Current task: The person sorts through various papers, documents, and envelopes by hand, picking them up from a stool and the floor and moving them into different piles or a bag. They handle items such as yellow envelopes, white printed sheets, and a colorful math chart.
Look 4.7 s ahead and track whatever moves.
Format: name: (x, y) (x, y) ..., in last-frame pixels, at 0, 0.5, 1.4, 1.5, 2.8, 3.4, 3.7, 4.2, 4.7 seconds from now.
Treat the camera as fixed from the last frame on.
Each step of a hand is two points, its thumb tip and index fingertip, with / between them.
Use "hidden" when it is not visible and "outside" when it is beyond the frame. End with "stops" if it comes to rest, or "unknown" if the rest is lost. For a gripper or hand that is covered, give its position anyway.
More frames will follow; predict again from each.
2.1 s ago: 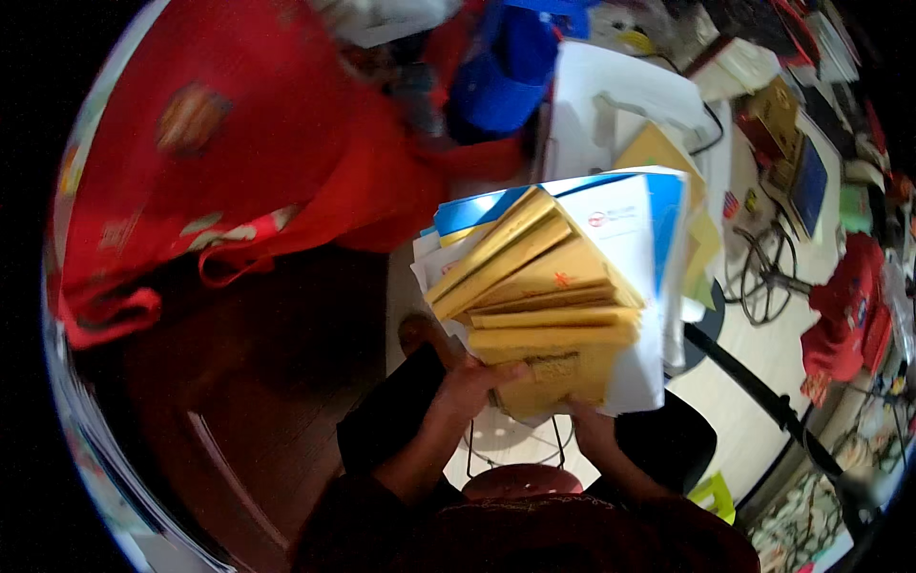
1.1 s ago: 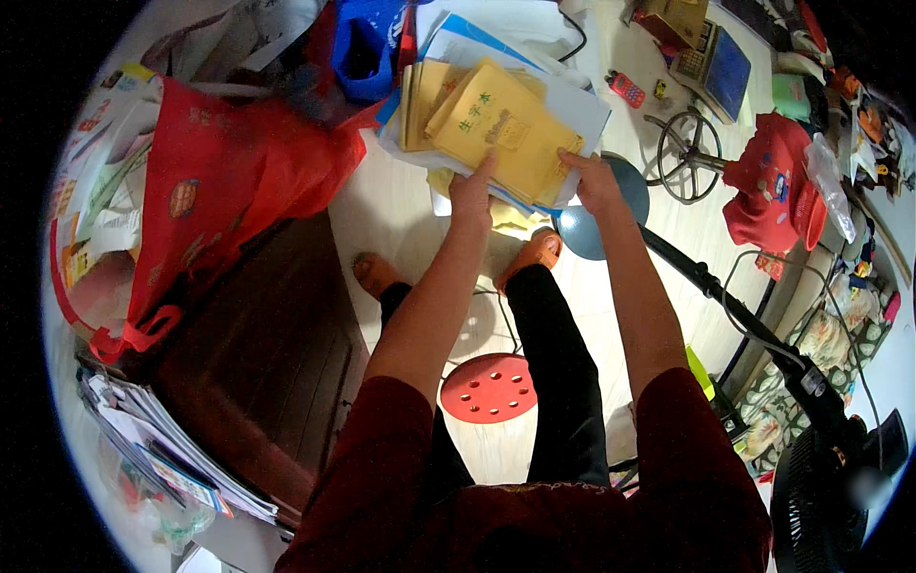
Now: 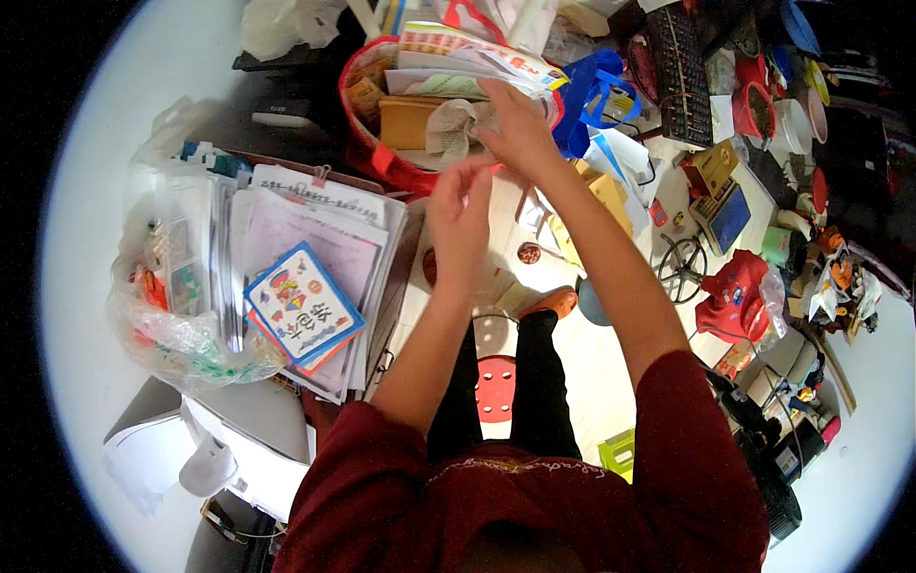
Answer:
white printed sheet: (437, 64) (437, 64) (425, 114) (431, 119) (462, 105) (446, 133) (448, 130) (438, 133) (451, 142)
left hand: (487, 175)/(487, 167) (470, 189)/(453, 149) (434, 167)/(430, 150) (435, 169)/(432, 154) (430, 120)/(436, 124) (416, 154)/(416, 132) (423, 127)/(428, 129) (440, 141)/(452, 151) (448, 151)/(460, 156)
right hand: (480, 125)/(485, 89) (467, 141)/(460, 100) (453, 124)/(440, 99) (456, 115)/(446, 91) (502, 122)/(501, 115) (502, 152)/(491, 137) (520, 143)/(511, 134) (491, 153)/(495, 145) (486, 122)/(477, 111)

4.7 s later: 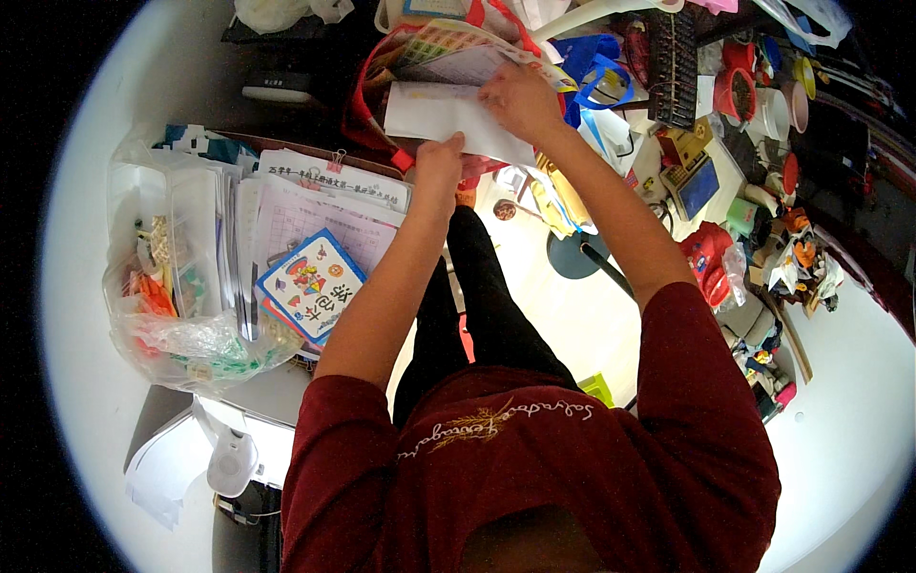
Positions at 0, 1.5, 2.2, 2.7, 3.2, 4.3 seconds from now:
white printed sheet: (458, 120) (429, 215) (369, 242) (361, 242) (537, 264) (536, 205)
left hand: (460, 132)/(469, 136) (339, 331)/(358, 296) (341, 364)/(274, 321) (380, 356)/(376, 328) (549, 361)/(567, 323) (498, 355)/(506, 322)
right hand: (495, 105)/(486, 92) (509, 188)/(524, 129) (422, 243)/(414, 183) (447, 229)/(437, 196) (473, 205)/(429, 205) (486, 199)/(457, 185)

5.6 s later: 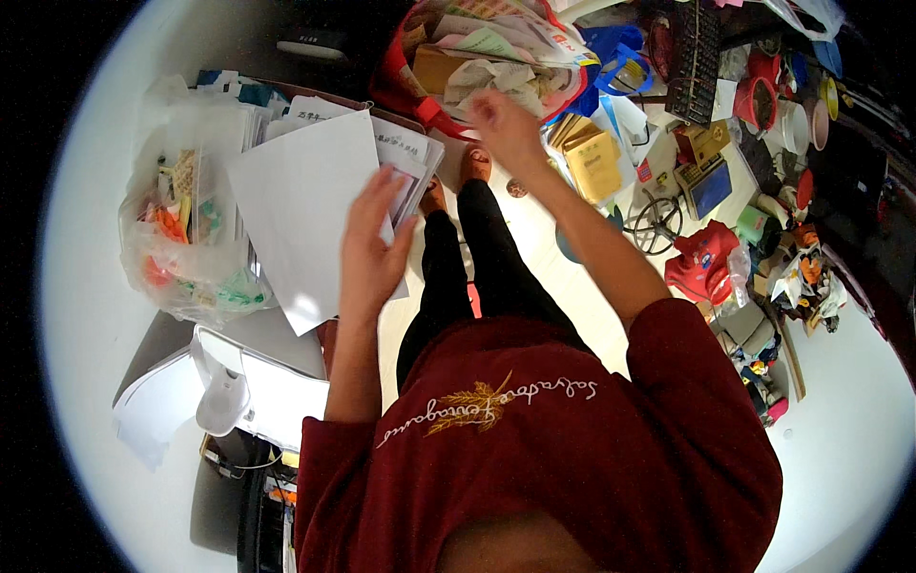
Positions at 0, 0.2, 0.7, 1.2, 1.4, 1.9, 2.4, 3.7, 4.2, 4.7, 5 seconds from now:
laminated Chinese character and pinyin chart: hidden hidden (481, 22) (481, 22) (481, 22) (481, 22) (481, 22) (476, 32) (488, 10) (620, 166) (626, 342)
red tote bag: (479, 69) (479, 69) (479, 69) (476, 65) (477, 65) (480, 68) (478, 61) (474, 61) (376, 87) stops
bunch of crumpled pastel papers: (487, 79) (487, 79) (464, 71) (479, 81) (477, 91) (468, 73) (477, 41) (481, 61) (481, 61) hidden hidden
left hand: (411, 221)/(405, 179) (475, 212)/(476, 180) (502, 150)/(484, 114) (487, 122)/(467, 104) (486, 124)/(472, 107) (493, 132)/(461, 112) (489, 127)/(463, 114) (492, 127)/(464, 107) (506, 106)/(492, 92) (463, 88)/(480, 74) (458, 163)/(467, 145)
right hand: (468, 118)/(474, 104) (490, 75)/(490, 35) (491, 69)/(479, 51) (520, 93)/(490, 70) (509, 105)/(478, 84) (511, 87)/(485, 63) (495, 75)/(497, 37) (524, 60)/(525, 57) (605, 49)/(604, 39) (753, 141)/(732, 132) (786, 204)/(780, 192)

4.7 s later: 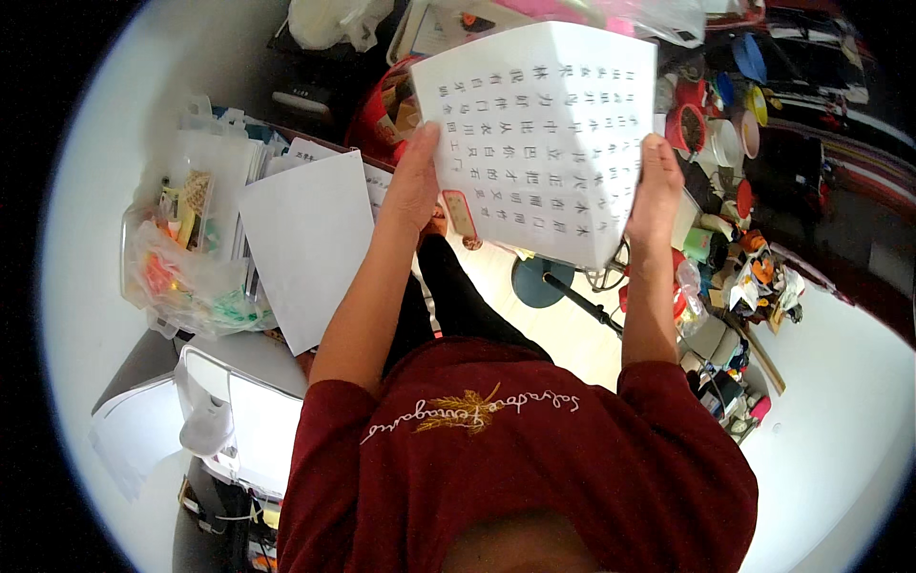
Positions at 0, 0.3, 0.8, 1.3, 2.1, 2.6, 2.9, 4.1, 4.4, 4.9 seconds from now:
laminated Chinese character and pinyin chart: (541, 140) (549, 185) (535, 204) (614, 198) (568, 212) (545, 224) (556, 215) (468, 169) (466, 172) (400, 179)
left hand: (436, 131)/(446, 122) (437, 181)/(442, 171) (401, 186)/(417, 172) (470, 204)/(481, 200) (374, 169)/(429, 169) (425, 218)/(444, 188) (435, 218)/(445, 183) (365, 193)/(420, 154) (364, 185)/(411, 157) (311, 197)/(335, 181)
right hand: (651, 138)/(635, 135) (686, 174)/(682, 170) (705, 227)/(688, 194) (665, 183)/(662, 161) (623, 205)/(619, 175) (600, 233)/(594, 198) (589, 244)/(586, 211) (598, 233)/(630, 194) (591, 211)/(588, 195) (527, 217)/(529, 198)

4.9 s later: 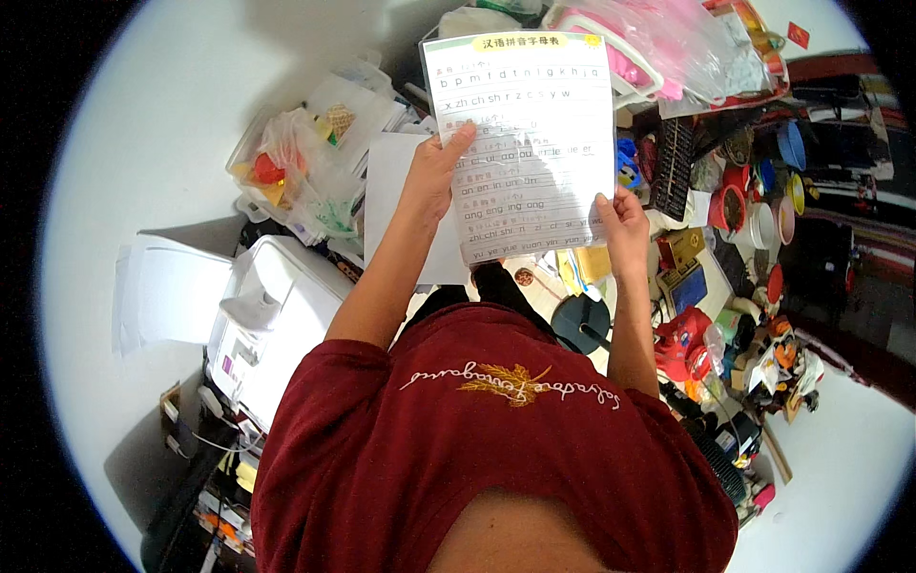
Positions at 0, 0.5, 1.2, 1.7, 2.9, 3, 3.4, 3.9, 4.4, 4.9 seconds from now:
white printed sheet: (394, 193) (394, 193) (394, 193) (394, 193) (420, 207) (418, 208) (422, 209) (480, 191) (636, 137) (555, 128)
laminated Chinese character and pinyin chart: (524, 146) (459, 136) (303, 153) (196, 123) (257, 120) stops
left hand: (472, 127)/(482, 131) (394, 134)/(400, 128) (243, 170)/(245, 164) (166, 150)/(172, 151) (381, 223)/(368, 209) (380, 223)/(365, 209) (372, 214)/(354, 204) (434, 217)/(428, 204) (538, 185)/(534, 183) (559, 162)/(535, 149)
right hand: (601, 198)/(603, 189) (552, 197)/(550, 187) (527, 219)/(525, 210) (517, 235)/(519, 224) (462, 265)/(466, 256) (459, 264)/(462, 258) (461, 262)/(460, 258) (518, 234)/(510, 227) (650, 174)/(647, 169) (588, 165)/(579, 148)

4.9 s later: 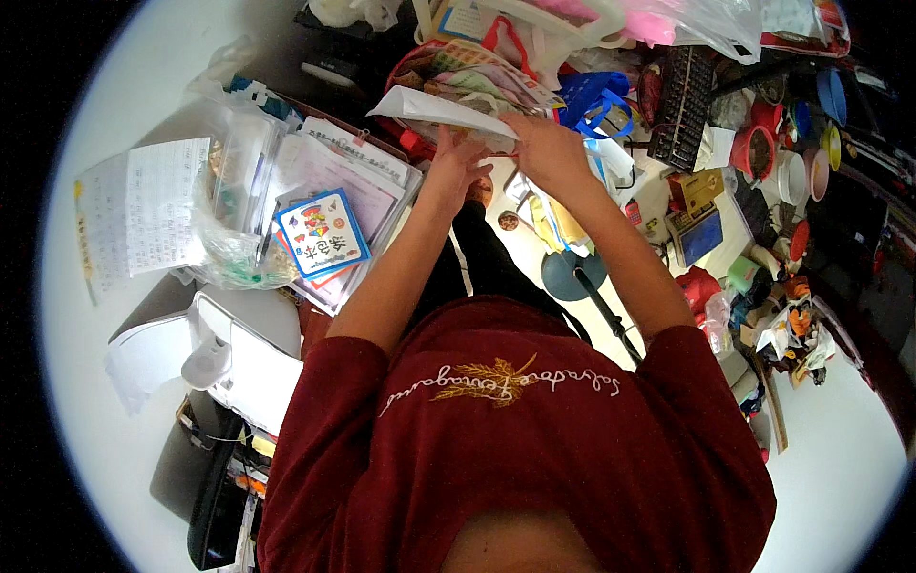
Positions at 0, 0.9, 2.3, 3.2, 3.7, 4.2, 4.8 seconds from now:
white printed sheet: (447, 112) (463, 87) (454, 68) stops
red tote bag: (461, 89) (462, 107) (460, 117) (448, 110) (441, 113) (447, 106) (462, 105)
bundle of handwritten white papers: hidden hidden (438, 140) (454, 110) (461, 107) (461, 103) (454, 101)
left hand: (481, 141)/(458, 118) (433, 140)/(401, 122) (414, 149)/(410, 158) (420, 143)/(420, 155) (422, 143)/(424, 153) (421, 145)/(423, 154) (403, 122)/(399, 102)
right hand: (523, 142)/(511, 117) (493, 92)/(488, 81) (458, 167)/(436, 126) (486, 110)/(487, 102) (488, 113)/(497, 102) (486, 114)/(497, 96) (484, 106)/(492, 99)

